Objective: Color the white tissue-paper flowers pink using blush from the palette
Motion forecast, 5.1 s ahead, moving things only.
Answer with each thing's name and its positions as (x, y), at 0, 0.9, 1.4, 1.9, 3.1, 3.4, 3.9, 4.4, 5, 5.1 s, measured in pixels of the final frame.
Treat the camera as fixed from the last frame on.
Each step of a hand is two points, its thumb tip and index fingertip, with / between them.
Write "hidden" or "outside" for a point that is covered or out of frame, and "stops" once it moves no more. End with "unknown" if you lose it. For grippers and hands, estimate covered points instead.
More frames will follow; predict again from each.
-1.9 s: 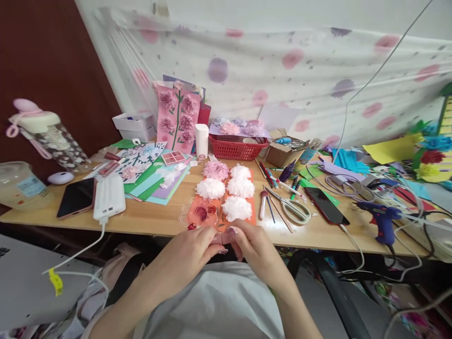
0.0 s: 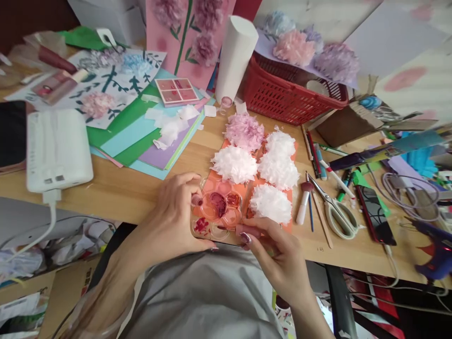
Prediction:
pink lip gloss tube: (196, 200) (198, 199) (196, 200) (198, 199) (200, 198) (203, 203) (211, 218) (221, 237) stops
lip gloss cap with applicator wand: (244, 232) (233, 234) (231, 236) (235, 237) (250, 219) (237, 220) (232, 235) (248, 246) (249, 239) (244, 242)
left hand: (212, 240)/(199, 201) (212, 230)/(201, 199) (215, 232)/(200, 200) (212, 230)/(199, 201) (215, 247)/(202, 194) (218, 245)/(204, 206) (199, 218)/(211, 239) (209, 234)/(218, 237) (208, 234)/(217, 233) (207, 234)/(216, 233)
right hand: (246, 237)/(242, 226) (253, 250)/(235, 237) (237, 275)/(225, 256) (248, 252)/(241, 243) (258, 220)/(254, 220) (246, 232)/(242, 223) (239, 232)/(233, 236) (268, 252)/(239, 248) (261, 241)/(241, 236) (259, 240)/(241, 235)

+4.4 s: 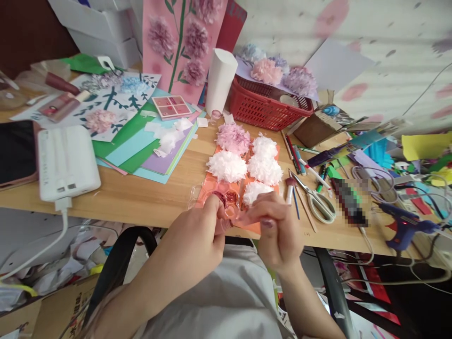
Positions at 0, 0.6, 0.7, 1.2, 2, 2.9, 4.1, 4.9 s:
lip gloss cap with applicator wand: (244, 221) (244, 218) (240, 222) (229, 229) (240, 225) (233, 230) (236, 227) (244, 224)
left hand: (210, 225)/(218, 225) (210, 226)/(217, 223) (208, 226)/(217, 223) (208, 226)/(216, 222) (211, 234)/(191, 220) (219, 226)/(204, 198) (212, 215)/(208, 221) (205, 229)/(213, 238)
right hand: (258, 222)/(237, 226) (253, 218)/(238, 218) (251, 218)/(238, 217) (244, 225)/(232, 222) (243, 223)/(244, 226) (239, 233)/(234, 242) (232, 233)/(228, 226) (239, 225)/(233, 225)

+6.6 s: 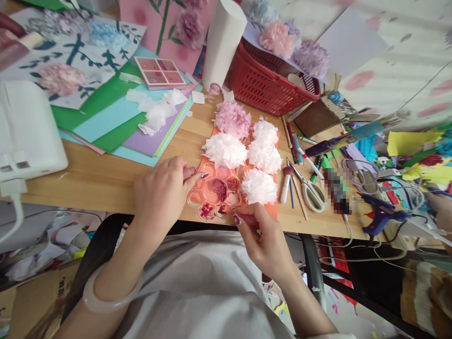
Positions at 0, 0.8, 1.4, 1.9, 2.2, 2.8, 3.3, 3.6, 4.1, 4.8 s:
pink lip gloss tube: (189, 173) (189, 172) (191, 172) (190, 173) (191, 174) (192, 181) (217, 198) (218, 205) (216, 205) (188, 185)
lip gloss cap with applicator wand: (242, 218) (234, 219) (241, 215) (237, 198) (235, 191) (247, 184) (242, 197) (238, 206) (257, 201) (243, 217)
left hand: (196, 173)/(183, 175) (197, 174)/(184, 178) (197, 174)/(183, 177) (196, 174)/(182, 176) (197, 175)/(183, 178) (202, 180)/(181, 183) (211, 195)/(210, 203) (208, 198)/(212, 204) (199, 195)/(202, 200) (198, 184)/(183, 182)
right hand: (239, 219)/(239, 221) (242, 232)/(239, 239) (245, 218)/(242, 222) (238, 199)/(242, 209) (230, 189)/(243, 203) (254, 192)/(250, 179) (239, 204)/(238, 197) (241, 200)/(239, 199) (262, 197)/(253, 200) (241, 222)/(236, 219)

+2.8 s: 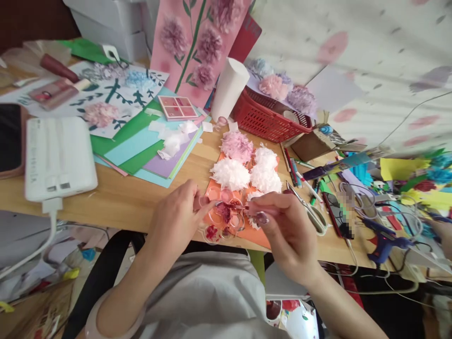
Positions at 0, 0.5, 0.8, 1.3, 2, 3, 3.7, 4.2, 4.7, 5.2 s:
clear flower-shaped mixing palette: (220, 214) (220, 214) (220, 214) (220, 214) (220, 215) (219, 214) (219, 215) (219, 219) (228, 223) (228, 223)
pink lip gloss tube: (202, 202) (225, 220) (226, 226) (224, 226) (196, 205) (197, 204) (196, 204) (195, 204) (204, 215) (221, 224)
lip gloss cap with applicator wand: (254, 209) (249, 221) (246, 228) (262, 224) (247, 239) (248, 245) (246, 227) (251, 220) (247, 219) (251, 222)
left hand: (211, 201)/(193, 204) (219, 216)/(220, 225) (217, 219)/(220, 226) (208, 216)/(211, 221) (205, 204)/(192, 202) (207, 203)/(190, 203) (207, 204)/(189, 204) (205, 206)/(189, 198) (212, 214)/(198, 207) (209, 219)/(212, 212)
right hand: (259, 216)/(256, 205) (246, 227)/(247, 221) (248, 223)/(246, 222) (267, 221)/(258, 223) (246, 244)/(242, 240) (255, 250)/(250, 248) (242, 226)/(255, 239) (250, 214)/(254, 226) (251, 221)/(243, 211) (254, 225)/(244, 222)

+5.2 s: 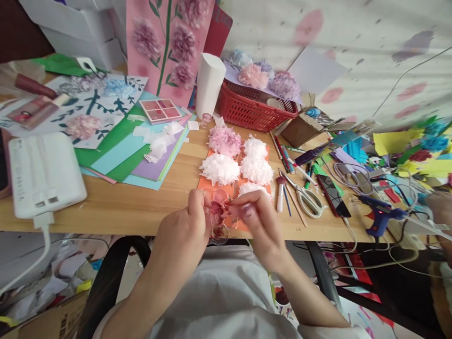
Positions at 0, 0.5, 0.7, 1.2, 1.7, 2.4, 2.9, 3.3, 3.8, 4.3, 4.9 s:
clear flower-shaped mixing palette: (217, 215) (217, 215) (210, 213) (205, 211) (203, 209) (202, 207) (218, 211) stops
pink lip gloss tube: (212, 218) (199, 211) (191, 201) (179, 202) (179, 202) (179, 202) (185, 206) (204, 218) (208, 221) (209, 225) (213, 224)
lip gloss cap with applicator wand: (236, 211) (252, 213) (250, 230) (245, 229) (237, 230) (228, 230) (231, 209) (214, 221) (235, 214) (222, 227) (225, 224)
left hand: (201, 214)/(202, 207) (196, 207)/(194, 197) (195, 199)/(187, 199) (181, 201)/(174, 207) (179, 202)/(173, 208) (182, 201)/(173, 207) (191, 203)/(180, 198) (195, 212)/(195, 210) (196, 215)/(201, 208) (205, 223)/(207, 212) (205, 220)/(208, 212)
right hand: (239, 214)/(230, 212) (252, 213)/(243, 211) (249, 231)/(244, 230) (242, 229)/(242, 228) (237, 231)/(235, 237) (232, 235)/(233, 244) (241, 212)/(230, 205) (224, 219)/(211, 216) (232, 216)/(222, 217) (231, 226)/(218, 225) (230, 218)/(220, 225)

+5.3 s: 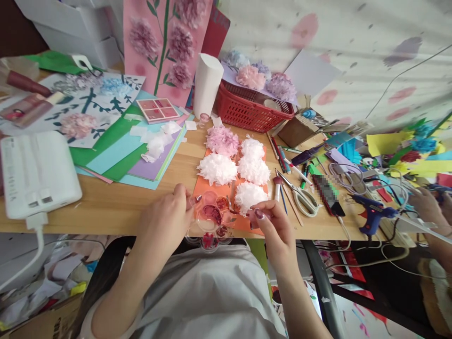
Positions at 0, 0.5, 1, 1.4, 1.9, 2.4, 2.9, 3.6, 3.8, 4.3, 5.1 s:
clear flower-shaped mixing palette: (208, 218) (194, 206) (192, 202) (192, 202) (193, 202) (195, 202) stops
pink lip gloss tube: (191, 202) (166, 194) (166, 193) (167, 194) (169, 194) (170, 194) (173, 193) (170, 195) (170, 195) (170, 194) (165, 195)
lip gloss cap with applicator wand: (254, 218) (237, 218) (231, 217) (219, 222) (214, 222) (212, 216) (222, 193) (225, 193) (223, 192) (218, 192) (244, 174)
left hand: (188, 201)/(185, 200) (167, 193)/(161, 197) (164, 192)/(159, 195) (163, 194)/(158, 196) (169, 192)/(162, 197) (170, 192)/(164, 197) (169, 193)/(164, 197) (169, 195)/(164, 198) (170, 193)/(164, 197) (169, 194)/(164, 196) (173, 193)/(161, 192)
right hand: (259, 211)/(254, 214) (235, 221)/(235, 216) (226, 217)/(227, 215) (219, 220)/(219, 231) (225, 228)/(223, 238) (225, 235)/(231, 256) (220, 191)/(221, 194) (220, 198)/(222, 200) (217, 196)/(226, 199) (210, 191)/(227, 198) (248, 168)/(246, 171)

